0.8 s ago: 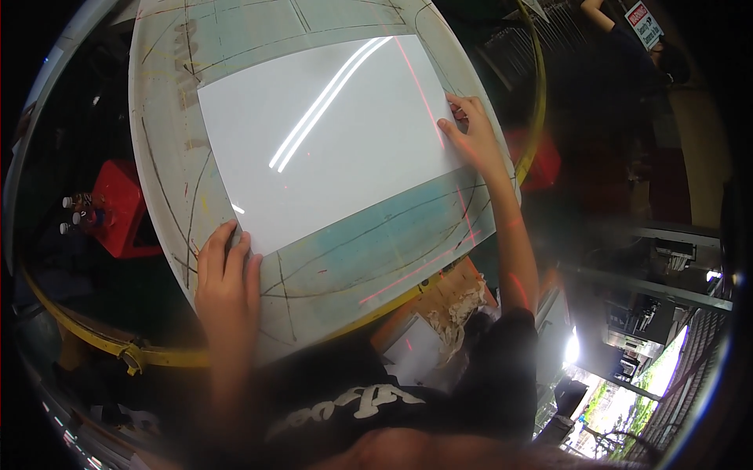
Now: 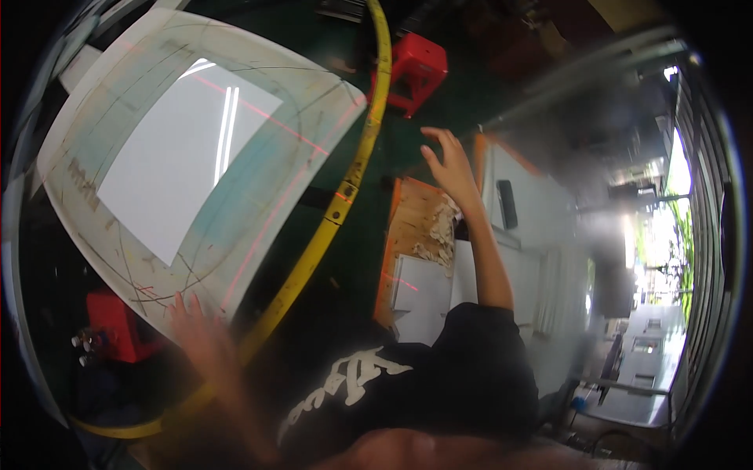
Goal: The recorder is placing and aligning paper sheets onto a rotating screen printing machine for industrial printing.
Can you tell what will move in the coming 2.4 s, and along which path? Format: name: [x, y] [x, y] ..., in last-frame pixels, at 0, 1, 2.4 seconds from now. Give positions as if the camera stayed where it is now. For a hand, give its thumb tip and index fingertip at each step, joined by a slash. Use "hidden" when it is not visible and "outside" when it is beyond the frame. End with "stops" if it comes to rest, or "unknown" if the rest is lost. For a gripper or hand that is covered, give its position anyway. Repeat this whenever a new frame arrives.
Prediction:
white glossy paper sheet: [465, 273] [463, 301] [290, 377]
left hand: [209, 320]/[191, 294] outside/[508, 444] [239, 362]/[232, 340]
right hand: [425, 150]/[426, 131] [453, 246]/[458, 233] [405, 212]/[420, 176]

